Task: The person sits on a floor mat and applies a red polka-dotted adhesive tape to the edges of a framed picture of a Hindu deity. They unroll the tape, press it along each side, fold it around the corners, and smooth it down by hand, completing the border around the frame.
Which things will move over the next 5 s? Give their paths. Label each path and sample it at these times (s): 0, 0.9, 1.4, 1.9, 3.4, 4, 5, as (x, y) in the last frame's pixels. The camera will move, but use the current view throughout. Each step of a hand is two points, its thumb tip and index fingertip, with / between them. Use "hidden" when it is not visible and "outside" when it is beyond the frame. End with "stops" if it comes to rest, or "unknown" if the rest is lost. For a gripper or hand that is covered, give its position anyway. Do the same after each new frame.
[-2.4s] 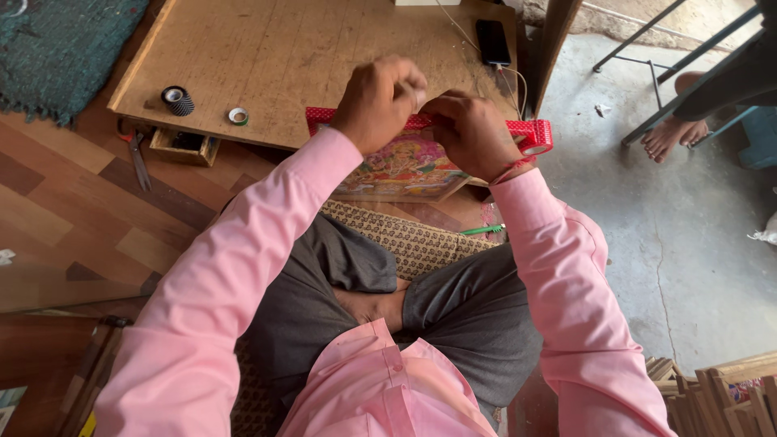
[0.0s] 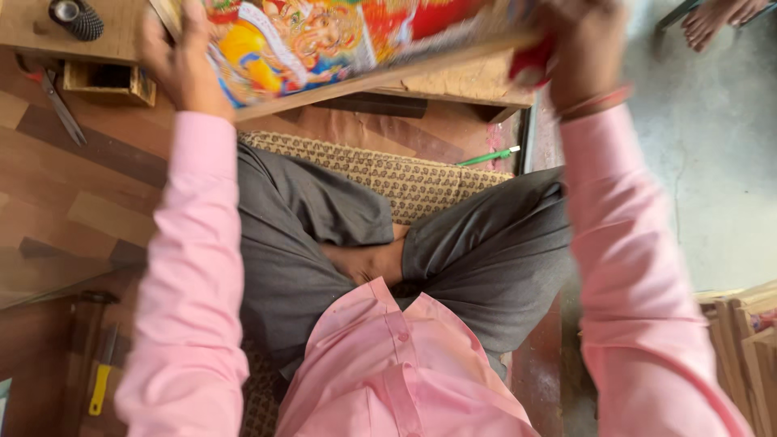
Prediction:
framed Hindu deity picture: (352, 39) (351, 52) (340, 66) (345, 74) (337, 94) (354, 91) (357, 89)
red polka-dotted tape roll: hidden (440, 144) (431, 131) (435, 136) (215, 120) (222, 117) (225, 114)
left hand: (202, 13)/(194, 7) (287, 56)/(269, 33) (432, 160)/(429, 140) (438, 154)/(434, 148) (237, 125)/(226, 105) (243, 113)/(238, 103) (246, 110)/(238, 102)

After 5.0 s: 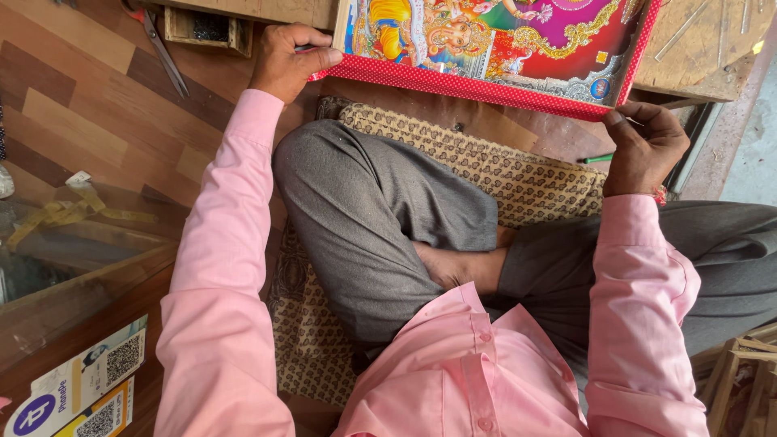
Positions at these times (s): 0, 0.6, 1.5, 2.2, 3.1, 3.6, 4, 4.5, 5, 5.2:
framed Hindu deity picture: (492, 42) (484, 44) (464, 40) (474, 15) (557, 26) (597, 124) (523, 95) (548, 151) stops
red polka-dotted tape roll: (314, 68) (309, 70) (307, 79) (311, 77) (396, 180) (701, 325) outside outside stops
left hand: (338, 55)/(330, 42) (333, 57)/(327, 41) (332, 67)/(329, 54) (331, 57)/(332, 46) (407, 152)/(403, 139) (482, 128)/(454, 89) (492, 133)/(488, 112) (573, 125)/(573, 93) (558, 77)/(542, 91) (557, 63)/(540, 78)
right hand: (610, 112)/(623, 107) (617, 109)/(630, 94) (452, 122)/(508, 60) (361, 112)/(362, 66) (577, 89)/(586, 73) (746, 256)/(768, 235) (630, 136)/(612, 92) (580, 122)/(569, 97) (614, 131)/(640, 110) (641, 112)/(663, 101)

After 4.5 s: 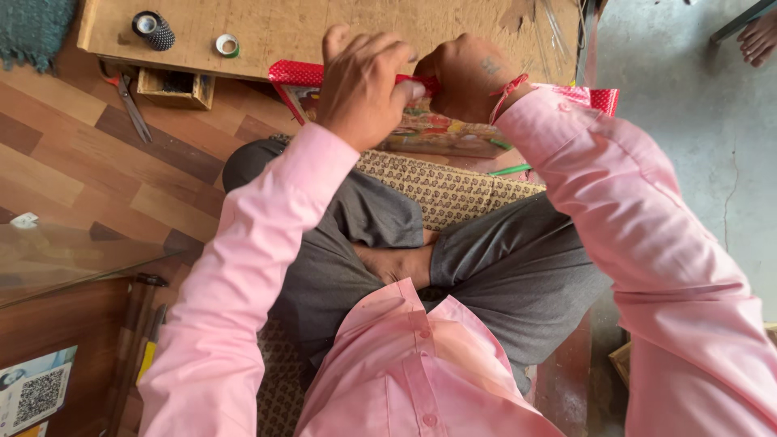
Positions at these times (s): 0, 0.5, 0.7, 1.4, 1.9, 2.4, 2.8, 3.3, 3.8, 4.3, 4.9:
framed Hindu deity picture: (419, 115) (421, 116) (420, 119) (418, 121) (423, 121) (416, 125) (421, 118) (413, 122) (431, 118) (429, 119) (442, 113)
left hand: (419, 80)/(411, 57) (411, 64)/(403, 73) (410, 59)/(402, 68) (437, 76)/(415, 74) (437, 66)/(413, 65) (438, 64)/(421, 50) (300, 31)/(278, 56) (299, 51)/(288, 58) (299, 49)/(290, 57) (300, 52)/(301, 51) (297, 42)/(301, 48)
right hand: (439, 101)/(428, 87) (450, 90)/(464, 79) (463, 78)/(475, 73) (462, 74)/(474, 77) (468, 61)/(475, 66) (432, 111)/(433, 86) (437, 112)/(438, 85) (433, 111)/(433, 85) (357, 109)/(358, 64) (329, 102)/(318, 63) (331, 88)/(332, 73)

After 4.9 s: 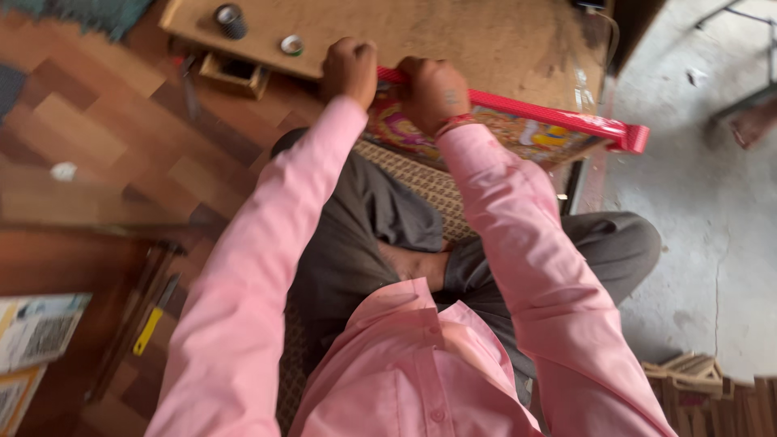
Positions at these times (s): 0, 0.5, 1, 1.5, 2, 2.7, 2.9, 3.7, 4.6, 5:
framed Hindu deity picture: (483, 125) (467, 117) (470, 123) (469, 126) (464, 124) (459, 122) (454, 123) (451, 125) (442, 113) (454, 123)
red polka-dotted tape roll: (634, 138) (634, 138) (625, 143) (618, 146) (620, 149) (618, 149) (615, 149) (621, 142) (599, 147) (593, 151)
left hand: (367, 45)/(369, 52) (441, 92)/(472, 69) (477, 120)/(497, 81) (559, 109)/(535, 106) (555, 105)/(536, 96) (566, 111)/(550, 98) (564, 109)/(544, 95) (576, 127)/(581, 118) (590, 134)/(584, 128) (448, 102)/(444, 80)
right hand: (392, 87)/(395, 74) (480, 111)/(493, 83) (607, 112)/(611, 105) (601, 110)/(602, 119) (605, 109)/(604, 119) (605, 108)/(603, 120) (601, 109)/(601, 123) (649, 108)/(622, 111) (621, 122)/(627, 124) (617, 118)/(627, 119)

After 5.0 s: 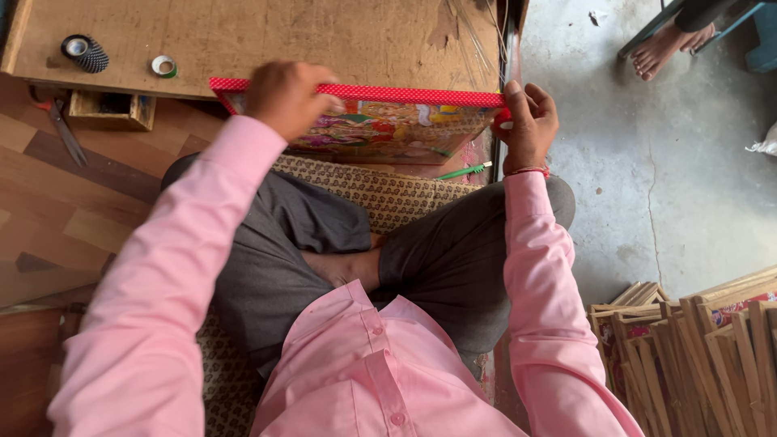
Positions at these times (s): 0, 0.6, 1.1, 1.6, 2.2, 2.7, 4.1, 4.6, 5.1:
framed Hindu deity picture: (362, 124) (353, 118) (349, 38) (335, 54) (341, 61) (344, 82) (334, 107) (346, 111) (346, 117)
red polka-dotted tape roll: (501, 123) (509, 107) (509, 107) (509, 107) (397, 145) (396, 135) (246, 117) (245, 111) (250, 107)
left hand: (347, 105)/(339, 83) (240, 92)/(224, 77) (260, 98)/(254, 97) (269, 116)/(278, 129) (262, 103)/(278, 119) (381, 155)/(374, 138) (266, 150)/(253, 138) (275, 141)/(268, 134) (277, 132)/(272, 133)
right hand: (513, 87)/(527, 84) (428, 100)/(443, 76) (460, 16)/(469, 16) (423, 95)/(412, 101) (412, 126)/(408, 131) (427, 112)/(412, 123) (415, 134)/(412, 125) (413, 142)/(417, 135) (414, 141)/(418, 136)

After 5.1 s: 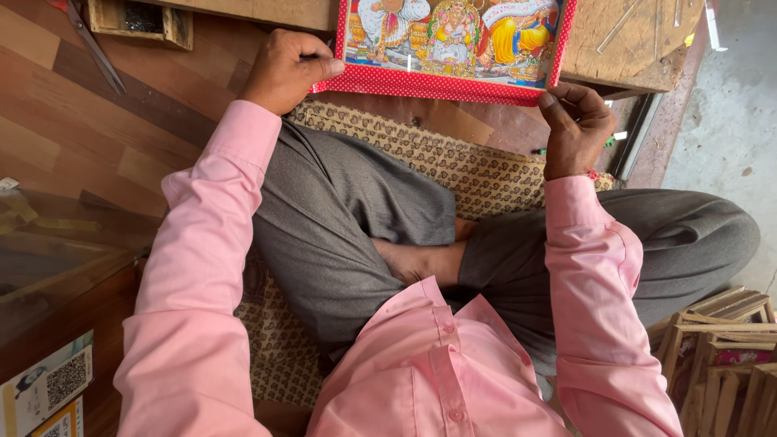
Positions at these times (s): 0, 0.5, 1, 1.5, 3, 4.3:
framed Hindu deity picture: (450, 44) (456, 43) (460, 42) (460, 40) (436, 37) outside
red polka-dotted tape roll: (316, 83) (317, 81) (319, 81) (317, 87) (308, 96) (344, 121)
left hand: (342, 64)/(334, 59) (344, 61)/(337, 57) (341, 63)/(336, 57) (338, 68)/(335, 59) (337, 82)/(335, 77) (369, 95)/(368, 96)
right hand: (543, 96)/(553, 89) (545, 97)/(555, 91) (549, 94)/(558, 89) (550, 94)/(559, 89) (449, 116)/(495, 61) (596, 31)/(594, 32)

